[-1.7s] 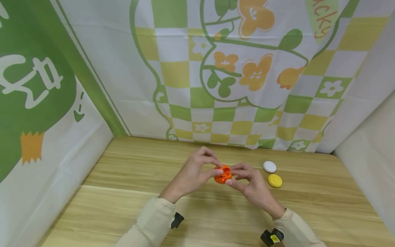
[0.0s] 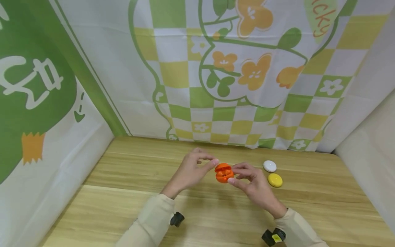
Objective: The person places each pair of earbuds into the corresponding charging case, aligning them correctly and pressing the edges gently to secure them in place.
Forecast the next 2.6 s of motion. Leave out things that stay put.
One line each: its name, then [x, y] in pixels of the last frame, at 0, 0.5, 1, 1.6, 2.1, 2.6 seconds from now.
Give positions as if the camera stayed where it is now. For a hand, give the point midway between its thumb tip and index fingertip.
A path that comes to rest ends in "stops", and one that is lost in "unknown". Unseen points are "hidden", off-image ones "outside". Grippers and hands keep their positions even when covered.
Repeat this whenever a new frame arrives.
orange charging case: [224, 174] [224, 174] [225, 174] [226, 174] [226, 180] [253, 186]
left hand: [213, 161] [213, 166] [216, 168] [217, 172] [216, 177] [207, 172]
right hand: [222, 174] [221, 174] [222, 173] [222, 173] [218, 181] [245, 188]

